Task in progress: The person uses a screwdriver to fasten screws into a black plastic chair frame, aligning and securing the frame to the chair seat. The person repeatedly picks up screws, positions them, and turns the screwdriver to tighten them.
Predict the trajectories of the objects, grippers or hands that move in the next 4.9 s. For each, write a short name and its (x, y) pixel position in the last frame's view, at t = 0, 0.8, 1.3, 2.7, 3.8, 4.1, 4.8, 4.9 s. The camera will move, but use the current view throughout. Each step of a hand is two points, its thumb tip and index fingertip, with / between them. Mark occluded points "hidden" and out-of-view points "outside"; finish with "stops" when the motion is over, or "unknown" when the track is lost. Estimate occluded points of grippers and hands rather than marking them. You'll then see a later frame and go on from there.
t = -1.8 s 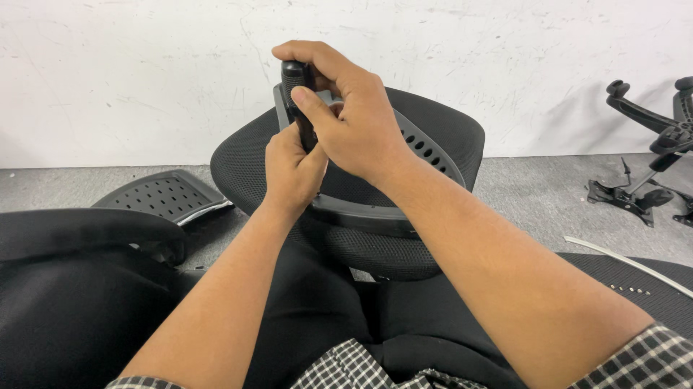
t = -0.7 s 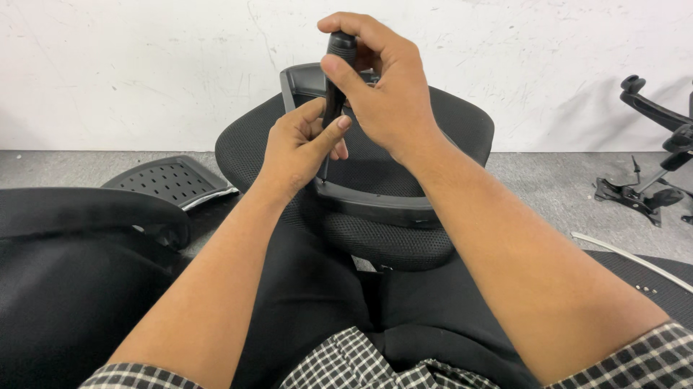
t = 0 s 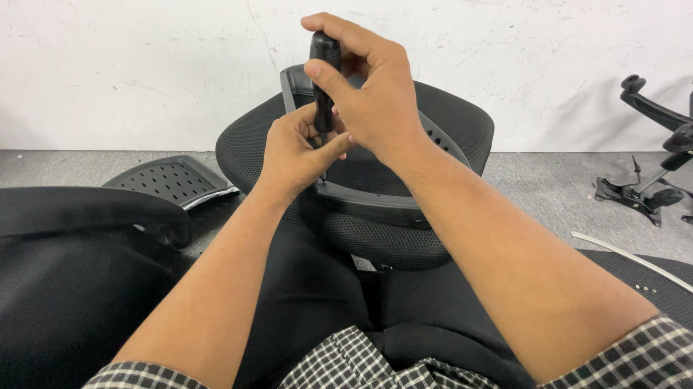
left hand: (359, 135)/(346, 130) (362, 154)/(346, 128) (364, 148)/(338, 136) (369, 149)/(343, 141) (370, 152)/(341, 143) (364, 150)/(335, 144) (361, 150)/(335, 142) (360, 146)/(335, 142)
right hand: (308, 70)/(305, 23) (326, 60)/(312, 24) (293, 74)/(288, 34) (322, 71)/(304, 31) (320, 68)/(299, 25) (329, 71)/(311, 45) (309, 59)/(319, 50) (305, 63)/(322, 53)

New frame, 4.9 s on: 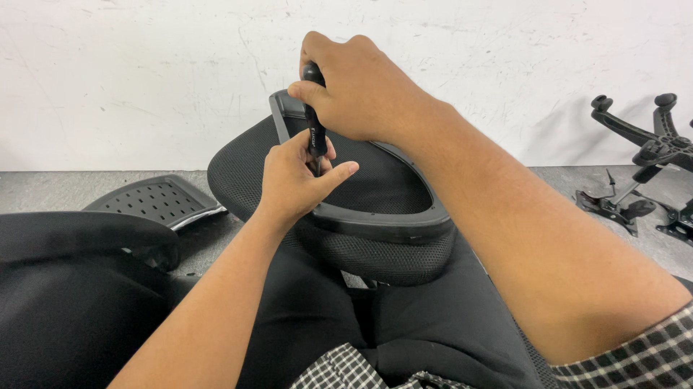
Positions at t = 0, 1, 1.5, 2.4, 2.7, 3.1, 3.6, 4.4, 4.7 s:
black-handled screwdriver: (316, 128) (317, 139) (345, 133) (332, 129) (328, 128) (365, 113) (388, 149) (350, 182) (351, 172)
black plastic armrest frame: (375, 224) (369, 224) (374, 222) (373, 224) (373, 224) (373, 217) (347, 232) (340, 232) (339, 228)
left hand: (352, 165)/(328, 162) (277, 120)/(330, 141) (312, 153)/(310, 140) (298, 154)/(290, 155) (296, 153)/(292, 152) (313, 172)/(297, 146) (291, 171)/(293, 163) (285, 189)/(276, 185) (282, 184)/(269, 180)
right hand: (297, 87)/(313, 77) (295, 92)/(309, 100) (333, 93)/(349, 82) (313, 88)/(310, 55) (314, 91)/(306, 65) (376, 72)/(377, 58) (409, 124)/(414, 118) (371, 202)/(367, 179) (363, 184)/(366, 168)

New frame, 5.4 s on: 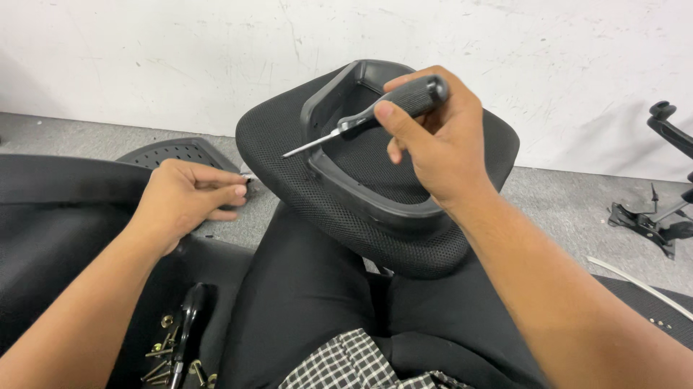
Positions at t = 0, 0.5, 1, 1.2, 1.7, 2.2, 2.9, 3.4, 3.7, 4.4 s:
black-handled screwdriver: (366, 118) (261, 196) (279, 183) (322, 159) (486, 145) (611, 207) (597, 273) (559, 280) (570, 288) (569, 286)
left hand: (239, 191)/(242, 181) (205, 268)/(206, 265) (211, 259)/(211, 260) (247, 217)/(249, 216) (380, 159)/(373, 162) (564, 200)/(553, 204) (580, 289)/(584, 298) (551, 297)/(554, 306) (552, 303)/(557, 309) (556, 306)/(558, 310)
right hand: (379, 106)/(389, 101) (261, 190)/(268, 174) (291, 166)/(298, 156) (335, 141)/(341, 136) (526, 130)/(520, 130) (666, 191)/(632, 208) (637, 274)/(611, 278) (592, 307)/(598, 306) (589, 302)/(598, 311) (588, 306)/(599, 319)

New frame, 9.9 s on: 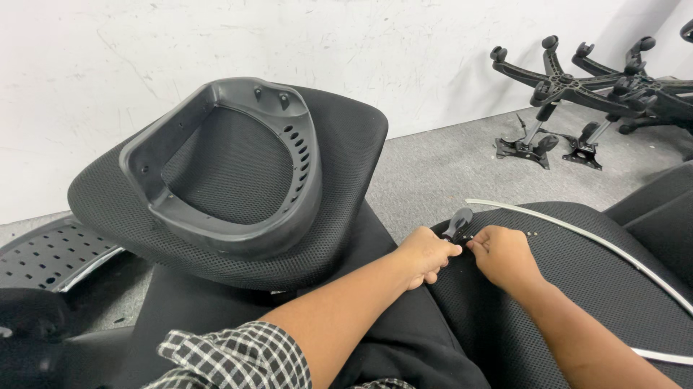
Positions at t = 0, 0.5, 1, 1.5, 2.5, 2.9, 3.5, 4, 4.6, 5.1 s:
black-handled screwdriver: (454, 228) (454, 226) (452, 226) (447, 214) (324, 112) (283, 128) (273, 116) (269, 122) stops
left hand: (459, 248)/(448, 256) (458, 246)/(445, 253) (458, 246)/(446, 254) (452, 235)/(442, 243) (341, 132)/(341, 143) (272, 150)/(272, 162) (189, 170)/(192, 173) (195, 179)/(196, 181) stops
right hand: (469, 242)/(478, 247) (479, 241)/(479, 242) (476, 242)/(478, 241) (474, 221)/(469, 222) (356, 129)/(354, 127) (290, 105)/(293, 123) (289, 88)/(284, 108) (282, 95)/(285, 109) (281, 95)/(287, 109) (271, 104)/(272, 98)

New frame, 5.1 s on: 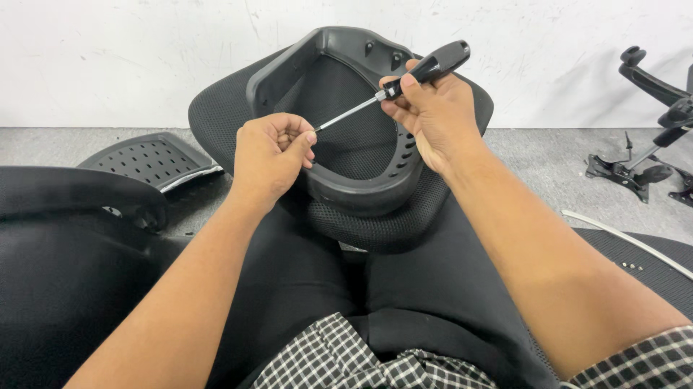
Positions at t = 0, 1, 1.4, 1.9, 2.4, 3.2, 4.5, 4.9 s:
black-handled screwdriver: (396, 88) (395, 92) (391, 96) (390, 96) (388, 96) (376, 83) (362, 70) (359, 65)
small metal screw: (316, 131) (321, 148) (322, 148) (320, 150) (319, 148) (315, 152) stops
left hand: (312, 133)/(314, 137) (292, 158)/(253, 152) (289, 161)/(294, 170) (308, 154)/(304, 155) (306, 152)/(303, 154) (305, 157)/(312, 157) (304, 152)/(309, 156) (302, 154)/(307, 176)
right hand: (408, 73)/(405, 67) (399, 76)/(403, 77) (398, 76)/(403, 78) (397, 78)/(400, 79) (396, 77)/(400, 79) (377, 70)/(390, 53) (354, 58)/(373, 42) (349, 54)/(369, 41)

